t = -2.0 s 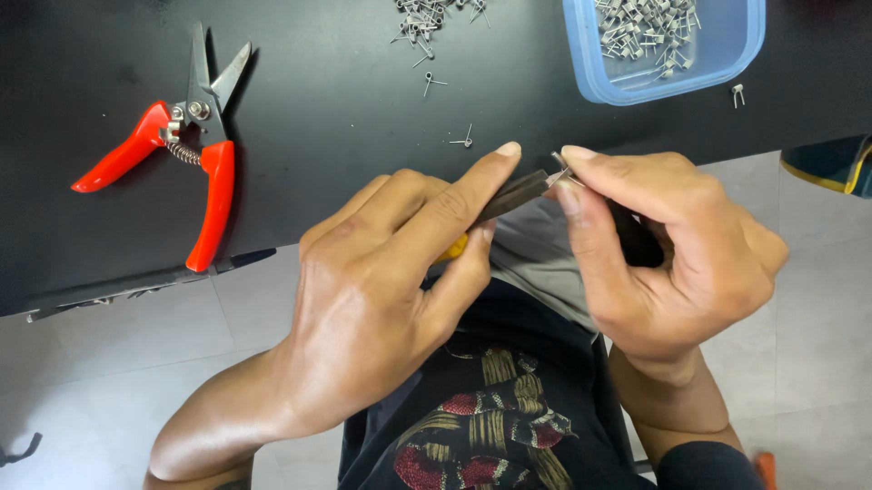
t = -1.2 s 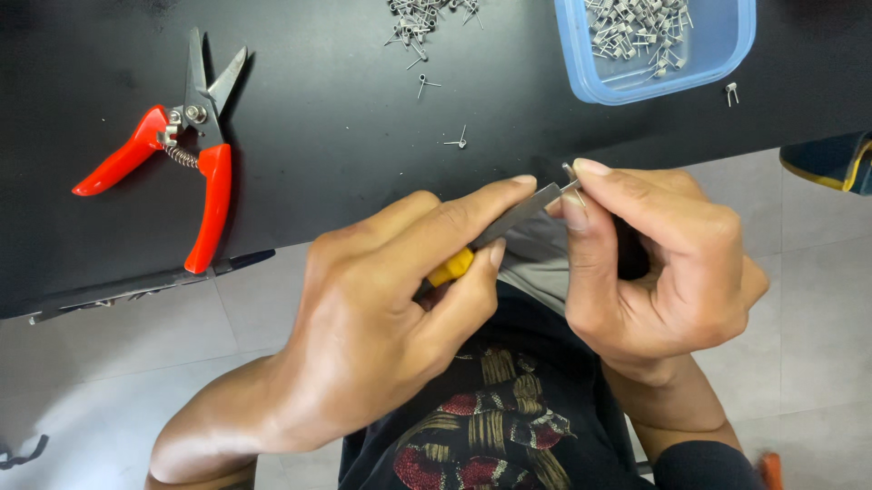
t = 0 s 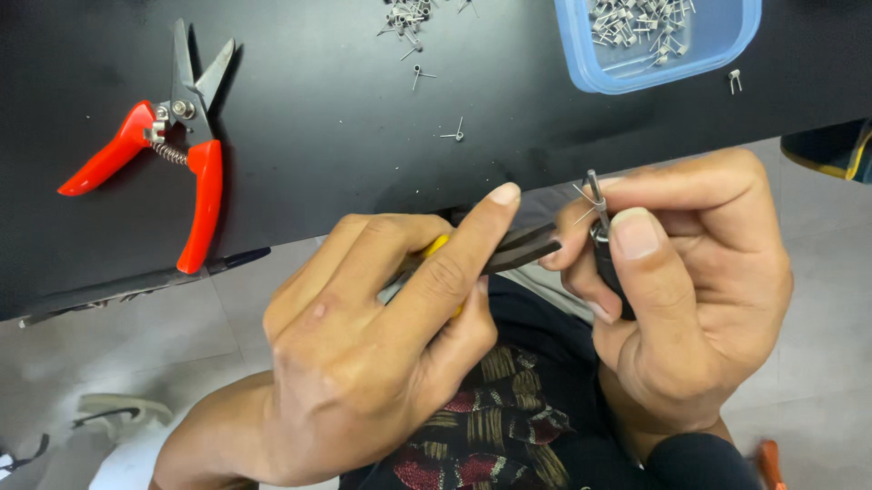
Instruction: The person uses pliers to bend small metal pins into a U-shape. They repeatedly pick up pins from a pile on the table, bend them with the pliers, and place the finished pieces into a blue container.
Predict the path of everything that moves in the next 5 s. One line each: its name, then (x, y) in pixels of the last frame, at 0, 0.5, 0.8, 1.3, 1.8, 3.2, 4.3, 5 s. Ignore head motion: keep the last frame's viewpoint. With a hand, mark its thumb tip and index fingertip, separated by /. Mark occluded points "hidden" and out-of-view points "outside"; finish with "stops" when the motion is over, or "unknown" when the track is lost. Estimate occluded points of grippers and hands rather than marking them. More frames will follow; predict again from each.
yellow-handled pliers: (488, 261) (512, 271) (497, 267) (498, 252) (459, 140) (497, 233) (508, 256) (488, 282)
black-handled metal rod tool: (608, 259) (616, 273) (621, 265) (615, 256) (629, 122) (647, 243) (662, 264) (598, 226)
small coiled metal pin: (598, 206) (608, 226) (606, 219) (611, 209) hidden hidden hidden hidden
small coiled metal pin: (458, 135) (458, 135) (458, 135) (458, 135) hidden (574, 186) (591, 214) (599, 231)
left hand: (455, 239)/(504, 197) (497, 255)/(540, 209) (472, 244)/(517, 208) (446, 227)/(515, 186) (465, 140)/(442, 133) (481, 222)/(520, 173) (468, 231)/(524, 192) (494, 277)/(528, 220)
right hand: (631, 215)/(617, 201) (630, 223)/(619, 227) (624, 204)/(598, 229) (646, 193)/(642, 208) (642, 141)/(662, 57) (591, 191)/(619, 182) (599, 218)/(611, 206) (618, 232)/(626, 219)

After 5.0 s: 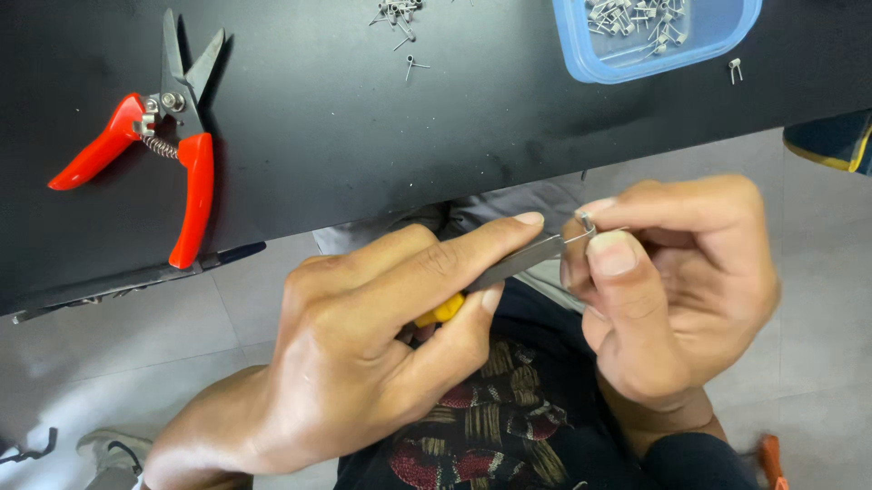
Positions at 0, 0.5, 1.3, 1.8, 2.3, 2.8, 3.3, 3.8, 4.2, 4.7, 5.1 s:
yellow-handled pliers: (477, 283) (473, 261) (520, 249) (517, 247) (537, 268) (526, 277) (474, 264) (480, 264) (531, 252) (537, 255) (517, 276)
black-handled metal rod tool: (589, 226) (603, 208) (617, 261) (614, 258) (625, 209) (619, 218) (620, 273) (619, 262) (609, 265) (604, 221) (621, 283)
small coiled metal pin: (589, 231) (601, 195) (622, 210) (614, 207) (629, 215) (622, 223) (605, 233) (619, 200) (614, 213) (610, 218) (612, 241)
left hand: (484, 278)/(517, 220) (472, 247)/(501, 195) (465, 226)/(532, 185) (469, 217)/(533, 182) (495, 239)/(547, 200) (487, 266)/(532, 218) (501, 266)/(534, 221) (463, 251)/(501, 208) (470, 228)/(542, 191) (455, 235)/(547, 195) (490, 249)/(549, 219)
right hand: (608, 231)/(618, 218) (615, 220)/(605, 193) (642, 226)/(641, 213) (636, 227)/(620, 201) (633, 223)/(653, 207) (629, 228)/(646, 213) (618, 232)/(609, 248) (644, 228)/(616, 200) (633, 227)/(637, 216) (622, 226)/(634, 225) (631, 239)/(616, 248)

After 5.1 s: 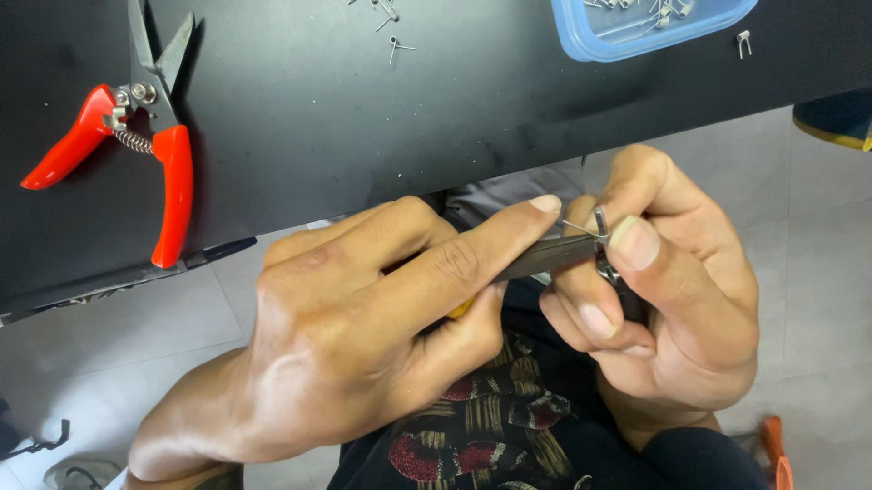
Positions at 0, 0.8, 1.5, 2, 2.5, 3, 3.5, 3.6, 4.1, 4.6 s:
yellow-handled pliers: (505, 271) (516, 250) (538, 258) (396, 145) (396, 64) (504, 230) (454, 203) (460, 202) (472, 256) (465, 263)
black-handled metal rod tool: (616, 278) (612, 196) (626, 213) (716, 108) (658, 220) (590, 196) (645, 208) (639, 211) (647, 249) (623, 260)
small coiled metal pin: (601, 237) (603, 209) (619, 223) (712, 118) (795, 7) stops
small coiled metal pin: (395, 45) (395, 45) (395, 45) (395, 45) (453, 100) (508, 153) (566, 140) (552, 146) (584, 178) (588, 212)
left hand: (477, 242)/(539, 210) (410, 233)/(519, 177) (440, 235)/(549, 184) (394, 139)/(398, 75) (400, 68)/(385, 62) (479, 188)/(491, 169) (460, 211)/(494, 134) (460, 208)/(494, 134) (481, 253)/(515, 188) (480, 252)/(514, 199)
right hand: (626, 230)/(610, 241) (623, 201)/(629, 199) (642, 219)/(661, 212) (747, 115)/(742, 134) (600, 166)/(584, 116) (534, 182)/(510, 151) (573, 145)/(583, 127) (563, 154)/(578, 134) (600, 189)/(610, 158) (613, 200)/(597, 206)

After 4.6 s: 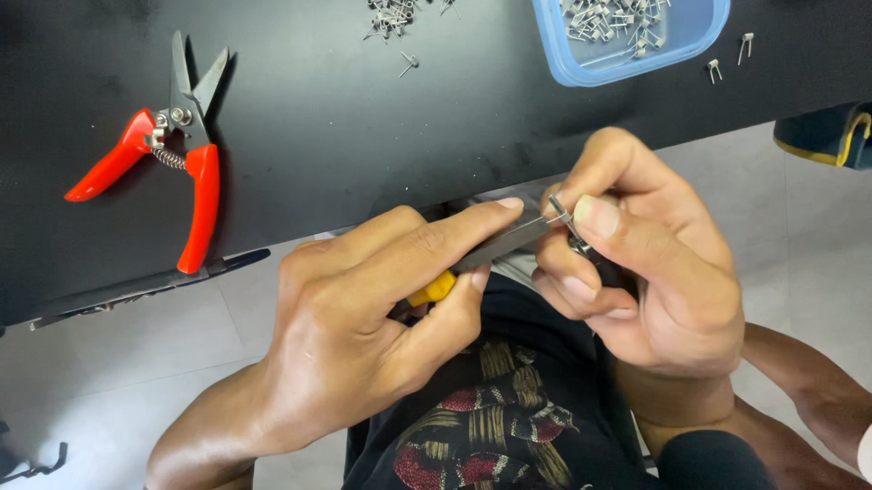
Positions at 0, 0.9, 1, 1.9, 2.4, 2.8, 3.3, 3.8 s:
yellow-handled pliers: (462, 267) (509, 240) (511, 239) (501, 250) (424, 203) outside (316, 100) (299, 157)
black-handled metal rod tool: (599, 261) (587, 248) (585, 248) (594, 186) (644, 117) (587, 114) (518, 157) (490, 201)
small coiled metal pin: (564, 218) (579, 197) (578, 199) (583, 203) (640, 137) hidden hidden hidden
pile of coiled metal pins: (395, 15) (395, 15) (395, 15) (395, 15) (395, 15) outside (401, 37) (415, 73)
left hand: (476, 257)/(504, 209) (465, 222)/(512, 180) (466, 222)/(518, 181) (425, 235)/(503, 186) (426, 187)/(436, 137) (363, 29)/outside (303, 168)/(330, 122) (302, 170)/(308, 134)
right hand: (589, 209)/(577, 214) (608, 207)/(603, 199) (604, 209)/(602, 203) (602, 201)/(612, 191) (666, 134)/(662, 149) (603, 133)/(592, 70) (537, 173)/(508, 131) (508, 215)/(475, 168)

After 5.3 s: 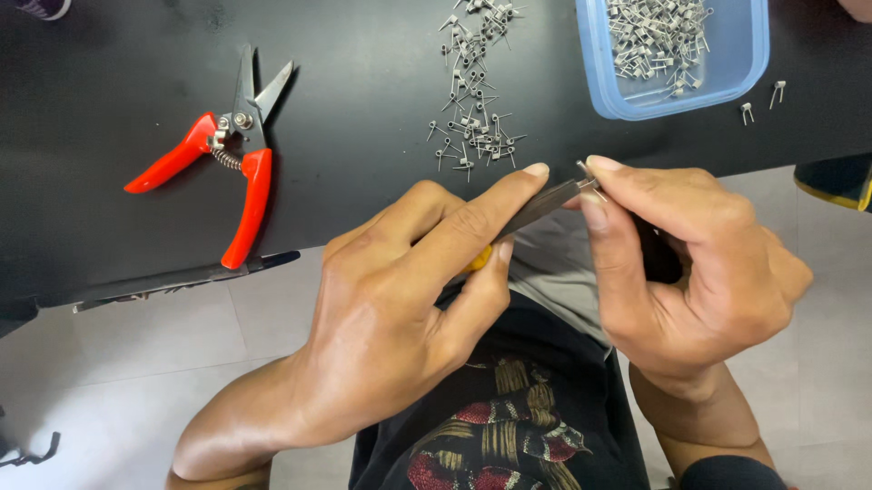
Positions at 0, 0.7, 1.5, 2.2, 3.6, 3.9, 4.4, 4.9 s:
yellow-handled pliers: (501, 234) (512, 275) (546, 258) (532, 255) (449, 172) (456, 178) (445, 212) (463, 210)
black-handled metal rod tool: (654, 252) (638, 276) (619, 269) (627, 202) (541, 186) (533, 189) (588, 252) (628, 242)
small coiled metal pin: (589, 182) (615, 235) (617, 223) (617, 222) hidden hidden hidden hidden
small coiled metal pin: hidden hidden hidden hidden hidden hidden (506, 215) (560, 177)
left hand: (494, 238)/(527, 175) (509, 262)/(552, 219) (497, 238)/(558, 204) (470, 234)/(544, 197) (430, 176)/(444, 162) (444, 186)/(449, 171) (494, 209)/(488, 219) (497, 215)/(497, 152)
right hand: (594, 192)/(622, 176) (636, 236)/(631, 239) (638, 227)/(642, 220) (647, 206)/(652, 208) (553, 198)/(534, 170) (545, 202)/(526, 176) (516, 228)/(535, 219) (580, 184)/(578, 176)

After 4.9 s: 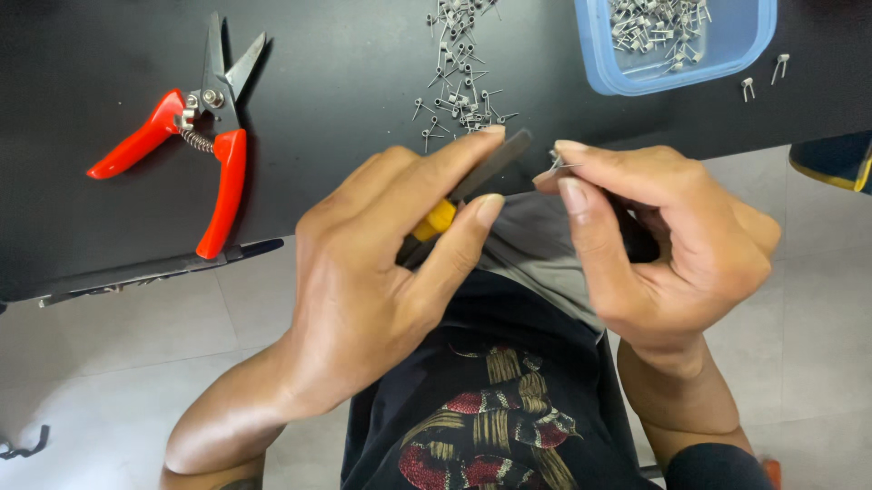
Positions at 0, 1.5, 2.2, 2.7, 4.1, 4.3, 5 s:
yellow-handled pliers: (456, 197) (512, 258) (558, 257) (559, 268) (451, 163) (458, 149) (504, 270)
black-handled metal rod tool: (631, 231) (642, 254) (638, 274) (654, 281) (662, 111) (569, 155) (576, 199)
small coiled metal pin: (559, 162) (637, 183) (637, 224) (649, 234) hidden hidden hidden
left hand: (492, 203)/(493, 135) (486, 242)/(532, 199) (513, 231)/(575, 193) (513, 234)/(585, 202) (458, 163)/(444, 153) (440, 162)/(447, 143) (494, 217)/(524, 198)
right hand: (581, 169)/(578, 160) (669, 202)/(641, 184) (657, 229)/(659, 219) (670, 230)/(663, 226) (681, 122)/(699, 46) (586, 170)/(564, 122) (595, 197)/(567, 173)

